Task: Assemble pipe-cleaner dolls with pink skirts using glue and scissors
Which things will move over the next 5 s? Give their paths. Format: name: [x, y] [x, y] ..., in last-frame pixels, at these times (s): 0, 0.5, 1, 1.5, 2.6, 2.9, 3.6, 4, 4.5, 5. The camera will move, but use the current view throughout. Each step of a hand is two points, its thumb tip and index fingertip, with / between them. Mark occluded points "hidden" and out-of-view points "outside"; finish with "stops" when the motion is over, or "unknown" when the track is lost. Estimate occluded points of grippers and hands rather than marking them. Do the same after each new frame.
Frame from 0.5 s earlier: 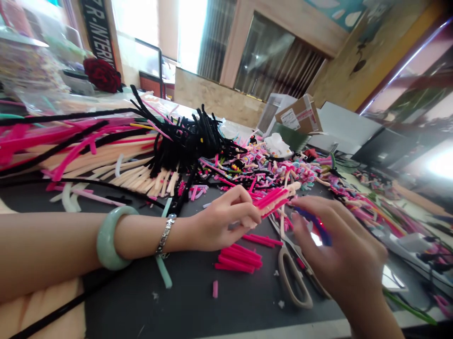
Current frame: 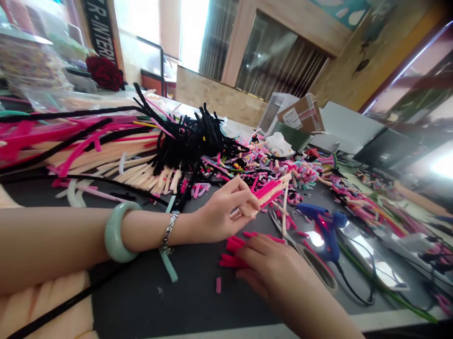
beige pipe-cleaner doll with pink skirt: [262, 197] [263, 198] [263, 198] [263, 197] [267, 200] [269, 203] [269, 208] stops
short pink pipe-cleaner piece: hidden [252, 251] [273, 233] [270, 225] [282, 205] [278, 213] [276, 218] [276, 217] stops
left hand: [254, 213]/[260, 210] [254, 214]/[260, 212] [254, 215]/[260, 211] [253, 213]/[261, 210] [253, 219]/[262, 219] [253, 222]/[264, 224] [252, 225]/[263, 232] [254, 225]/[263, 233] stops
right hand: [244, 269]/[240, 269] [258, 254]/[254, 261] [274, 239]/[269, 243] [274, 228]/[280, 236] [292, 206]/[287, 206] [287, 209]/[291, 208] [284, 211]/[286, 213] [284, 210]/[292, 208] [284, 207]/[291, 211] [283, 207]/[286, 207]

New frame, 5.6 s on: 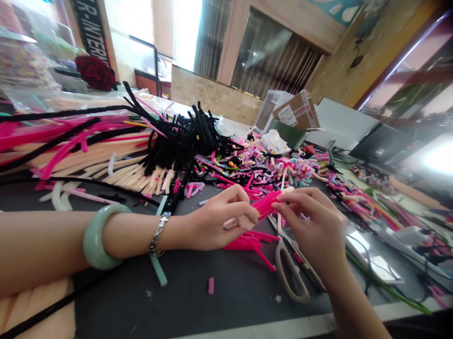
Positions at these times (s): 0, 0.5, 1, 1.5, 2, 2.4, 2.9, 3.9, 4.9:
beige pipe-cleaner doll with pink skirt: [261, 205] [260, 203] [260, 203] [260, 203] [260, 203] [258, 203] [256, 204] [263, 215] [261, 205]
left hand: [249, 223]/[259, 224] [248, 221]/[256, 220] [248, 221]/[257, 219] [248, 222]/[257, 221] [248, 222]/[257, 220] [247, 221]/[255, 220] [248, 221]/[256, 220] [249, 230]/[257, 237] [250, 209]/[255, 196]
right hand: [277, 202]/[277, 201] [275, 211]/[271, 208] [273, 217]/[267, 211] [270, 217]/[267, 212] [276, 213]/[273, 198] [270, 219]/[257, 195] [269, 221]/[253, 197] [271, 216]/[260, 190] [279, 214]/[274, 204]

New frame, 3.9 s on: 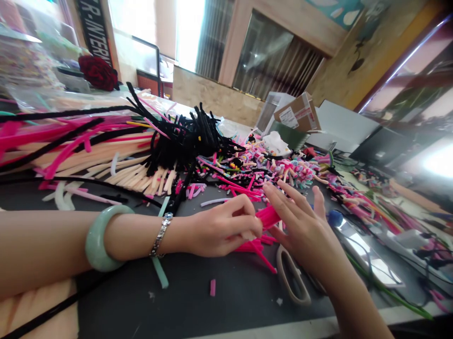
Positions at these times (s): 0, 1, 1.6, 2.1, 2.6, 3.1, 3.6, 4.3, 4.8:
beige pipe-cleaner doll with pink skirt: [265, 218] [263, 207] [260, 210] [260, 214] [260, 215] [260, 217] [260, 216] [256, 217] [256, 218]
left hand: [251, 233]/[260, 239] [252, 211]/[258, 199] [252, 219]/[251, 204] [254, 222]/[252, 208] [253, 223]/[261, 209] [253, 225]/[260, 212] [252, 225]/[257, 211] [249, 223]/[253, 214] [247, 221]/[253, 213]
right hand: [273, 218]/[262, 192] [281, 216]/[276, 206] [269, 221]/[268, 198] [258, 221]/[262, 201] [260, 221]/[261, 207] [261, 221]/[261, 212] [260, 222]/[261, 214] [258, 221]/[256, 213] [256, 223]/[255, 217]

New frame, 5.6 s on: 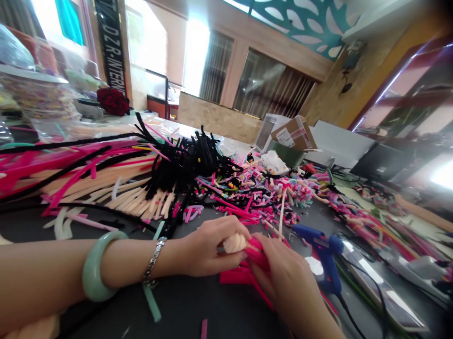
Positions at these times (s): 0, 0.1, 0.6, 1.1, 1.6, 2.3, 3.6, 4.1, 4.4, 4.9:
beige pipe-cleaner doll with pink skirt: [252, 249] [252, 249] [254, 237] [251, 225] [248, 222] [250, 223] [253, 234] [254, 238] stops
short pink pipe-cleaner piece: [262, 294] [262, 294] [262, 294] hidden hidden hidden [261, 243] [262, 248] stops
left hand: [242, 252]/[247, 242] [241, 253]/[247, 243] [241, 240]/[246, 231] [239, 225]/[240, 217] [237, 223]/[238, 215] [239, 225]/[240, 215] [242, 239]/[245, 229] [244, 243]/[245, 236] stops
right hand: [254, 255]/[250, 242] [255, 257]/[252, 239] [271, 258]/[277, 229] [246, 286]/[239, 271] [253, 272]/[244, 276] [267, 269]/[247, 263] [283, 250]/[273, 240] [287, 256]/[279, 252] [282, 259]/[274, 255] [280, 256]/[271, 254]

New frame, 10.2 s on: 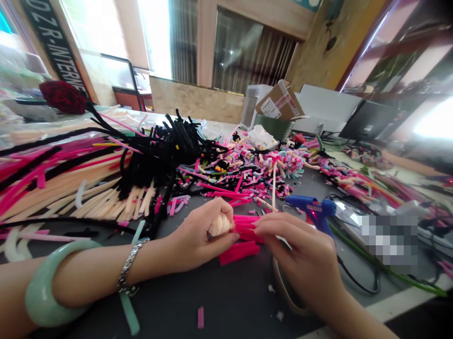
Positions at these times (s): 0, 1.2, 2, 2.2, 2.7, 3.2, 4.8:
beige pipe-cleaner doll with pink skirt: [241, 227] [240, 232] [240, 237] [240, 237] [241, 241] [242, 245] [244, 231]
left hand: [234, 232]/[229, 225] [235, 240]/[231, 234] [234, 245]/[236, 243] [231, 243]/[238, 245] [226, 243]/[241, 250] [230, 249]/[239, 253] [234, 239]/[230, 232]
right hand: [267, 229]/[256, 236] [267, 241]/[255, 242] [257, 238]/[252, 243] [259, 237]/[253, 246] [260, 236]/[253, 247] [259, 238]/[254, 251] [357, 231]/[347, 231]

